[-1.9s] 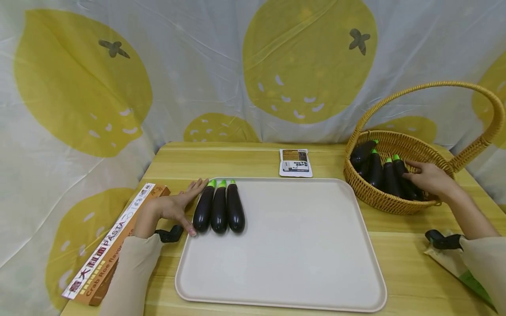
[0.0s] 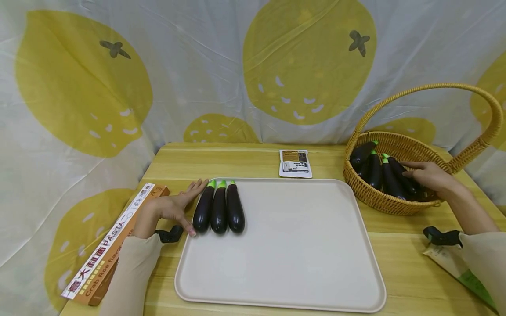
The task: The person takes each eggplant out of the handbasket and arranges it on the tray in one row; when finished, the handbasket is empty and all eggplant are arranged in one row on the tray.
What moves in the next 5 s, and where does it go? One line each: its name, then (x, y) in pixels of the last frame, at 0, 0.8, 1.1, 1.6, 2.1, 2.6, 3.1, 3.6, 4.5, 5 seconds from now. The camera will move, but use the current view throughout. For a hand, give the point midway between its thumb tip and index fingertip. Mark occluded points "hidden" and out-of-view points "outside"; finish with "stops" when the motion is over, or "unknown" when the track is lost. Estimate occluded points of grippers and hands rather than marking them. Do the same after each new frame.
dark purple eggplant: (402, 176) (407, 167) (412, 170) (400, 189) (327, 201) (280, 200) (271, 200) (274, 201) (253, 208) (252, 209)
right hand: (400, 166) (405, 155) (410, 157) (393, 176) (317, 190) (272, 193) (259, 196) (255, 192) (241, 196) (242, 196)

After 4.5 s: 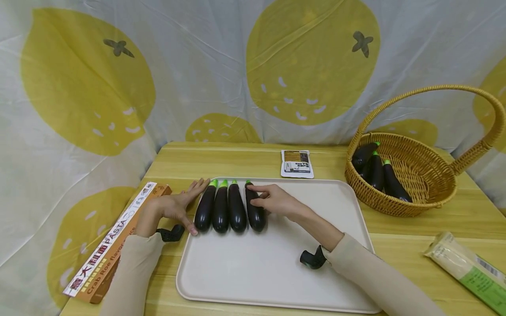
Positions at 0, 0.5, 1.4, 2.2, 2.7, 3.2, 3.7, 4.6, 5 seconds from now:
right hand: (243, 196) (244, 196) (245, 196) (243, 196) (255, 188) (333, 163) (389, 160) (387, 174) (388, 175)

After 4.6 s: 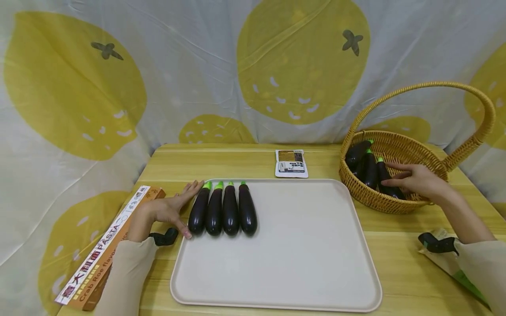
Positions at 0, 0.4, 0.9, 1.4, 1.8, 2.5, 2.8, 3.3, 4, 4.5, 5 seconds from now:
dark purple eggplant: (387, 181) (387, 181) (387, 180) (393, 182) (393, 182) (390, 168) (393, 174) (367, 202) (286, 204) (264, 208) (263, 211)
right hand: (381, 172) (381, 173) (384, 172) (387, 172) (387, 172) (388, 156) (390, 160) (362, 185) (279, 192) (259, 197) (256, 199)

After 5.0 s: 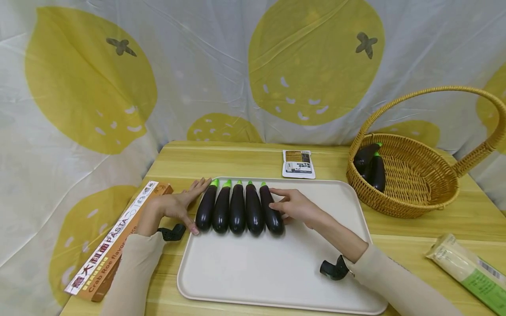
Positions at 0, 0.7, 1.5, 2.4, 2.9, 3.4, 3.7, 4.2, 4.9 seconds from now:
dark purple eggplant: (378, 173) (378, 173) hidden (378, 173) (379, 172) (396, 176) (390, 176) stops
right hand: (264, 198) (264, 195) (346, 166) (379, 168) (380, 168) (396, 168) (393, 166) (389, 165) (383, 168)

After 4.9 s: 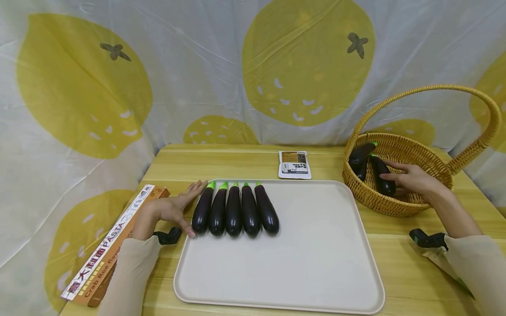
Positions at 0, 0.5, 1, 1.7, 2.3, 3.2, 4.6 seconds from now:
dark purple eggplant: (383, 176) (395, 169) (395, 184) (296, 206) (283, 208) stops
right hand: (378, 167) (392, 160) (391, 172) (287, 198) (272, 201) (276, 203) (342, 160)

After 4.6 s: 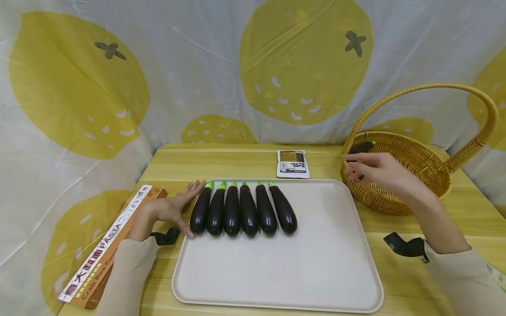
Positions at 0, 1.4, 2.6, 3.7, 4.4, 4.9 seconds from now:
dark purple eggplant: (361, 148) (358, 156) (371, 161) (387, 173) (309, 199) (300, 209)
right hand: (341, 159) (358, 144) (374, 152) (383, 163) (305, 195) (295, 204)

